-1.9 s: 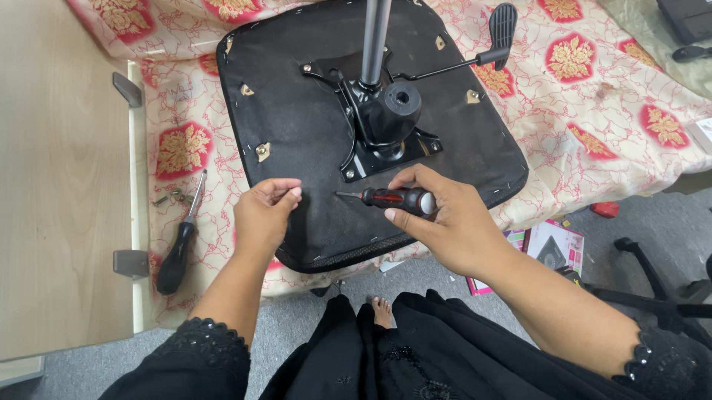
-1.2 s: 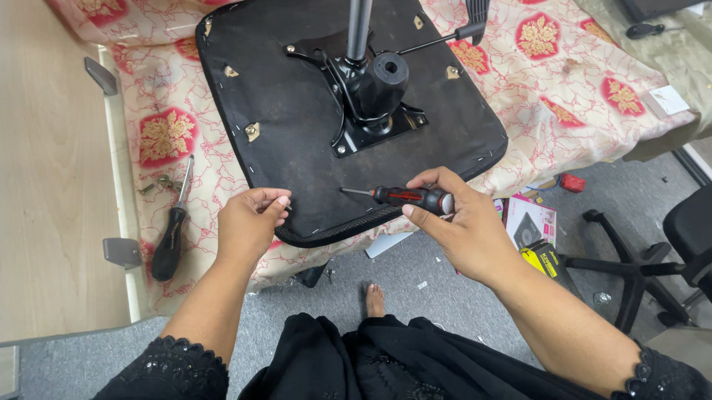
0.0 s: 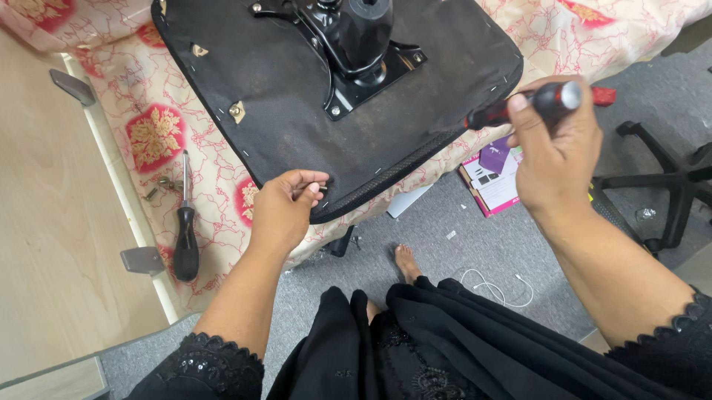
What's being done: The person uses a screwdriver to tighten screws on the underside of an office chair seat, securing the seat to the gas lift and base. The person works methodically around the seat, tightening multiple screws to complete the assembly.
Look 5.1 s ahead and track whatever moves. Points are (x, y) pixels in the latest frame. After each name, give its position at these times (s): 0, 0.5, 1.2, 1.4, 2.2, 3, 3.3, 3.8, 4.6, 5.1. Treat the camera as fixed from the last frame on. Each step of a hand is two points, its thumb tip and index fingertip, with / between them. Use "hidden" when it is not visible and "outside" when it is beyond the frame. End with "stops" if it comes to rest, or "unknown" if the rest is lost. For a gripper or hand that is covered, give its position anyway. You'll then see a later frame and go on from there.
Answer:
black office chair: (328, 9) (328, 9) (326, 7) (332, 7) (333, 12) (350, 3) (344, 9) outside outside outside
red and black screwdriver: (517, 108) (450, 113) outside outside hidden outside outside outside outside outside
left hand: (317, 186)/(325, 178) (316, 184)/(320, 173) (246, 178)/(265, 193) (259, 156)/(253, 184) (281, 141)/(273, 176) (299, 134)/(333, 150) (315, 143)/(331, 169) (230, 111)/(234, 134) (197, 73)/(201, 104) (239, 167)/(236, 185)
right hand: (518, 94)/(531, 98) (447, 107)/(457, 93) outside outside unknown

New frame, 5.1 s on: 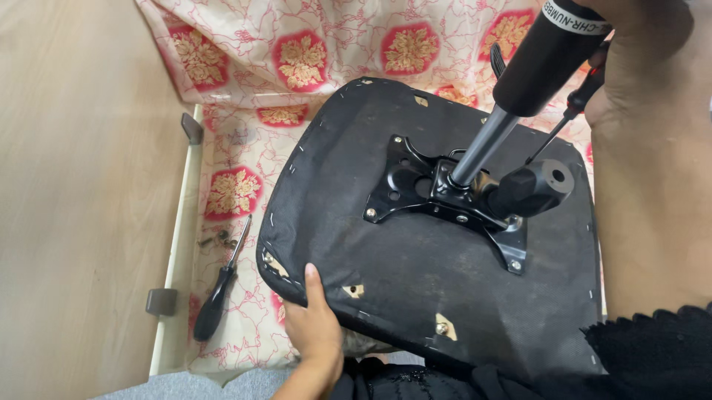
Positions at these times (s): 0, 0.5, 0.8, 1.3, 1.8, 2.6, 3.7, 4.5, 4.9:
black office chair: (457, 183) (448, 180) (449, 183) (454, 208) (454, 243) stops
red and black screwdriver: (578, 100) (550, 102) (548, 117) (547, 147) (527, 287) (489, 331) (470, 313) (491, 301) (483, 309)
small metal screw: hidden hidden hidden hidden (360, 307) (381, 310) hidden (391, 311) (392, 302)
left hand: (310, 269)/(294, 275) (341, 299)/(345, 317) (338, 299)/(326, 307) (357, 332)/(358, 347) (367, 309)/(365, 301) (380, 314)/(385, 295) (391, 316)/(391, 304) (392, 319)/(394, 305) (398, 313)/(393, 299)
right hand: (587, 6)/(611, 4) (544, 12)/(562, 3) (533, 18)/outside (544, 36)/(585, 34) (566, 245)/(590, 251) (491, 298)/(505, 305) (475, 298)/(500, 292) (520, 286)/(541, 285) (513, 296)/(527, 285)

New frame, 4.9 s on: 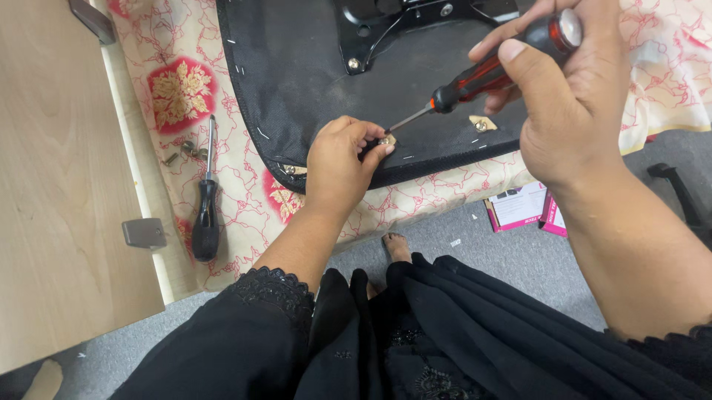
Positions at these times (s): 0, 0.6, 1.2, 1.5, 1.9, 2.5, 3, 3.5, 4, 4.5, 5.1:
red and black screwdriver: (481, 79) (459, 96) (434, 80) (439, 80) (434, 83) (404, 114) (395, 93) (404, 117) (411, 117) (418, 117) (441, 107)
small metal screw: (383, 139) (388, 141) (386, 139) (385, 139) (386, 140) (382, 148) (380, 154) (387, 156) stops
left hand: (392, 148)/(382, 135) (394, 152)/(382, 138) (387, 150)/(382, 137) (386, 150)/(379, 139) (387, 150)/(381, 140) (386, 158)/(378, 151) (385, 158)/(378, 154) (389, 164)/(381, 158) (393, 162)/(378, 158) (393, 165)/(391, 155) (391, 166)/(391, 156)
right hand: (517, 42)/(533, 18) (475, 60)/(496, 42) (414, 60)/(447, 27) (426, 54)/(458, 18) (417, 70)/(448, 40) (364, 133)/(396, 85) (423, 82)/(376, 59) (370, 100)/(414, 78) (370, 130)/(367, 102) (416, 105)/(439, 87) (480, 90)/(443, 70)

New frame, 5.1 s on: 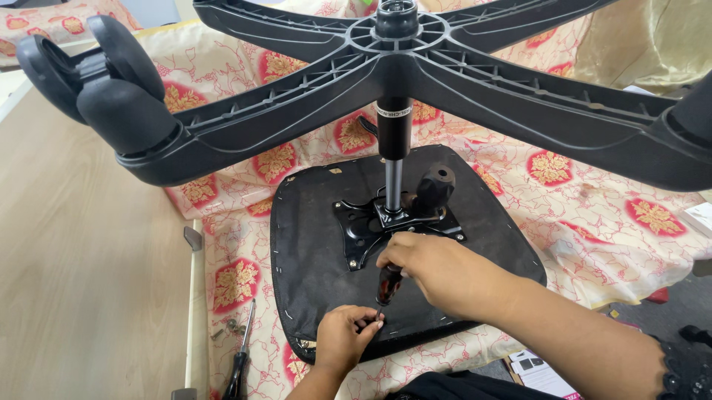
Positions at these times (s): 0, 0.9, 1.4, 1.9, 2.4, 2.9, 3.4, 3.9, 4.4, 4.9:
red and black screwdriver: (388, 283) (384, 289) (387, 297) (380, 304) (382, 291) (382, 293) (378, 297) (368, 289) (369, 286) (390, 274)
right hand: (407, 274)/(387, 265) (379, 285)/(373, 261) (379, 281)/(403, 274) (385, 307)/(379, 298) (377, 293)/(381, 271) (375, 287)/(395, 271) (373, 293)/(399, 279) (358, 293)/(381, 269) (349, 289)/(392, 283) (384, 261)/(414, 265)

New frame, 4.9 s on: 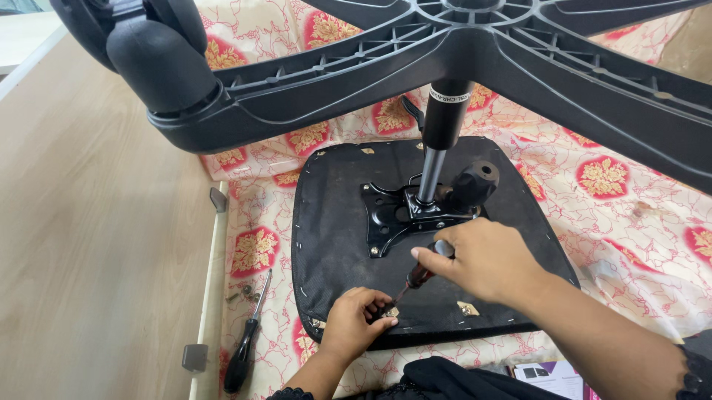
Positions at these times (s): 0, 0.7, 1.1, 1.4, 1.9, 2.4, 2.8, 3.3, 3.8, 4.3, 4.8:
red and black screwdriver: (421, 272) (426, 286) (443, 273) (459, 268) (448, 274) (449, 275) (450, 275) (453, 277) (455, 280) (457, 291) (467, 294)
small metal screw: hidden hidden hidden hidden hidden hidden hidden hidden (271, 289) (283, 305) (296, 320)
left hand: (396, 324)/(387, 302) (393, 324)/(388, 303) (376, 350)/(361, 295) (360, 355)/(348, 300) (334, 367)/(337, 318) (276, 324)/(269, 297) (260, 298)/(261, 286) (255, 293)/(254, 287) (273, 290)/(273, 280) (294, 320)/(292, 305) (292, 324)/(292, 310)
right hand: (417, 258)/(447, 265) (422, 273)/(455, 281) (440, 263)/(475, 268) (459, 254)/(496, 255) (450, 268)/(468, 257) (448, 278)/(471, 268) (447, 280)/(470, 270) (454, 279)/(481, 275) (454, 282)/(481, 277) (457, 298)/(481, 292) (475, 294)/(500, 298)

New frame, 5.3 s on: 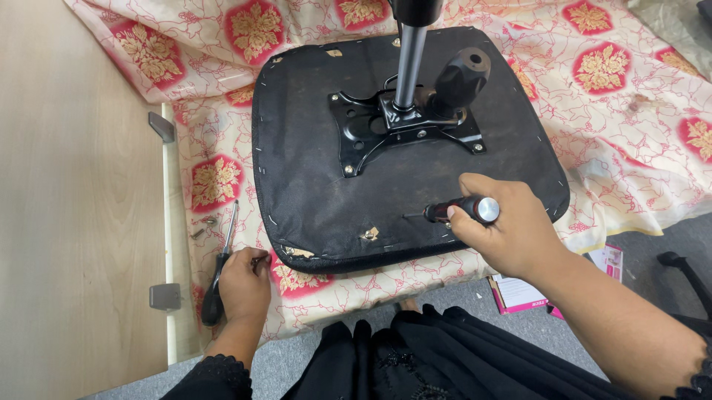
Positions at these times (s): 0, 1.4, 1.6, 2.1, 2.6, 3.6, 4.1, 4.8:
red and black screwdriver: (447, 211) (420, 212) (409, 220) (344, 227) (317, 231) (279, 241) (267, 240) hidden
small metal screw: (260, 260) (265, 256) (263, 250) (273, 243) (290, 248) hidden hidden hidden
left hand: (266, 258)/(262, 255) (269, 257)/(265, 247) (266, 251)/(261, 246) (280, 244)/(272, 236) (281, 254)/(284, 243) (296, 251)/(284, 244) (292, 247)/(278, 249) (290, 252)/(283, 247)
right hand: (451, 213)/(479, 214) (440, 212)/(443, 197) (429, 220)/(433, 203) (360, 234)/(364, 210) (325, 235)/(332, 211) (290, 254)/(274, 228) (262, 237)/(266, 216) (246, 251)/(263, 216)

